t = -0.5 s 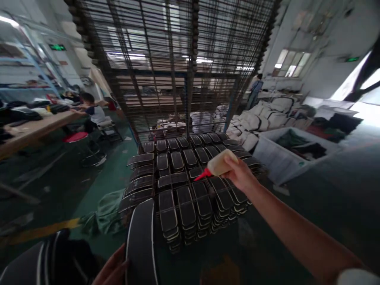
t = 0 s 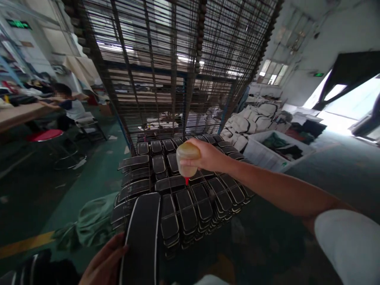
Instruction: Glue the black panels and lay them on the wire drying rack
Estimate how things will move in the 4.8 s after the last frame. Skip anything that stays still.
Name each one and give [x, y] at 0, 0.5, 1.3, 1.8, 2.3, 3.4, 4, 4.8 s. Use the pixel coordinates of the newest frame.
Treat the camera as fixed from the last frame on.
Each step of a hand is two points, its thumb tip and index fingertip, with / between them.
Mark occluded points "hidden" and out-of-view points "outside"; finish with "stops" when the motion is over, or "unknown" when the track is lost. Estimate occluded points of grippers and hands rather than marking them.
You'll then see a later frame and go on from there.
glue bottle with red nozzle: [188, 160] [165, 144] [191, 142] [197, 143] [201, 144] [197, 165] [198, 184] [197, 177]
black panel with pale edging: [141, 240] [129, 230] [157, 225] [162, 221] [157, 214] [161, 209] [152, 211] hidden
left hand: [128, 247]/[124, 235] [124, 224]/[127, 212] [148, 217]/[148, 208] [153, 212]/[152, 203] [149, 205]/[143, 198] [161, 200]/[153, 195] [146, 203]/[141, 198] unknown
right hand: [180, 165]/[183, 149] [154, 137]/[166, 135] [190, 133]/[189, 137] [196, 134]/[195, 138] [201, 136]/[201, 141] [198, 158]/[196, 157] [200, 182]/[195, 168] [202, 175]/[201, 163]

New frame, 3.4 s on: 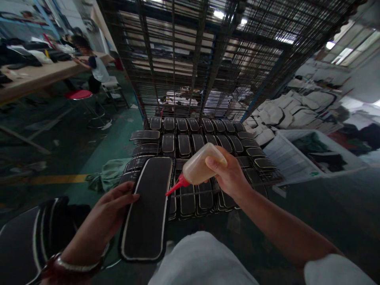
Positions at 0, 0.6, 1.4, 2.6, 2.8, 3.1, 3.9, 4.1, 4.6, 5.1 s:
glue bottle with red nozzle: [202, 165] [197, 194] [199, 180] [167, 187] [173, 181] [183, 178] [212, 139] [209, 140] [215, 140] [213, 147]
black panel with pale edging: [148, 207] [139, 204] hidden [151, 171] [150, 171] [154, 178] [147, 203] [148, 207] [147, 203] [152, 201]
left hand: [148, 198]/[142, 187] [133, 194]/[128, 187] unknown
right hand: [205, 159]/[204, 153] [200, 195]/[198, 169] [207, 182]/[208, 161] [180, 175]/[170, 176] [184, 169]/[175, 170] [191, 163]/[181, 169] [220, 129]/[213, 123] [214, 133]/[209, 121] [219, 130]/[215, 128] [216, 138]/[215, 138]

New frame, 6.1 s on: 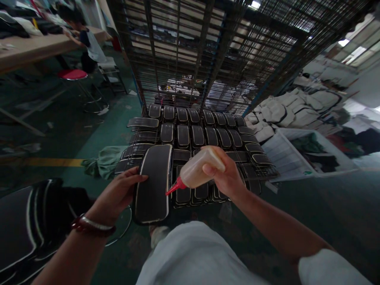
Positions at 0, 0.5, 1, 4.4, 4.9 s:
glue bottle with red nozzle: [200, 169] [202, 175] [194, 159] hidden hidden
black panel with pale edging: [154, 184] [149, 178] [154, 178] [139, 136] [139, 136]
black panel with pale edging: [15, 226] [15, 226] [15, 226] [15, 226] outside
left hand: [152, 179]/[152, 170] [142, 177]/[141, 171] [150, 178]/[148, 172] [10, 216]/[6, 220] [7, 230]/outside
right hand: [202, 167]/[202, 151] [204, 176]/[206, 156] [200, 151]/[196, 154] unknown

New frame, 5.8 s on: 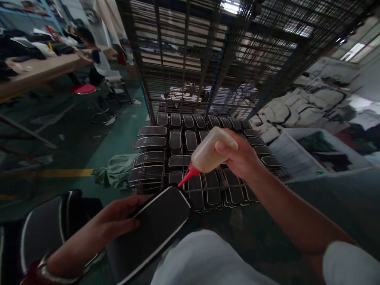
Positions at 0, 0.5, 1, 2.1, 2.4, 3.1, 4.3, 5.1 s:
glue bottle with red nozzle: [211, 151] [215, 153] [220, 155] [215, 165] [211, 175] [210, 185] [225, 174] [193, 188]
black panel with pale edging: [150, 234] [161, 228] [157, 218] [162, 206] [161, 204] hidden [163, 184] [178, 168]
left hand: [146, 225]/[157, 206] [159, 219]/[168, 204] [156, 206]/[159, 196] [163, 197]/[158, 185] [160, 193]/[156, 182] unknown
right hand: [214, 145]/[210, 137] [216, 146]/[213, 141] [223, 147]/[219, 141] [217, 157]/[216, 154] [214, 171]/[210, 163] [214, 181]/[211, 167] [232, 177]/[235, 160] [204, 177]/[193, 174]

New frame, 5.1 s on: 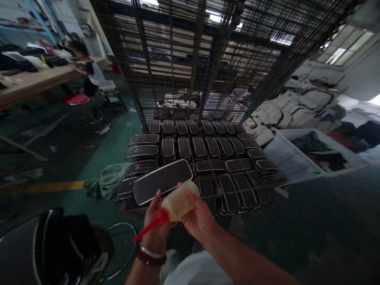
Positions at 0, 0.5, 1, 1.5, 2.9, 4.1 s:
glue bottle with red nozzle: [179, 203] [192, 202] [215, 169] [216, 154] [206, 182] [200, 207]
black panel with pale edging: [163, 181] [169, 193] [160, 200] [158, 207] [158, 211] [149, 198]
right hand: [190, 191]/[180, 186] [196, 187]/[186, 184] [220, 158]/[212, 159] [217, 149]/[216, 140] [209, 176]/[209, 168] [207, 202]/[208, 191]

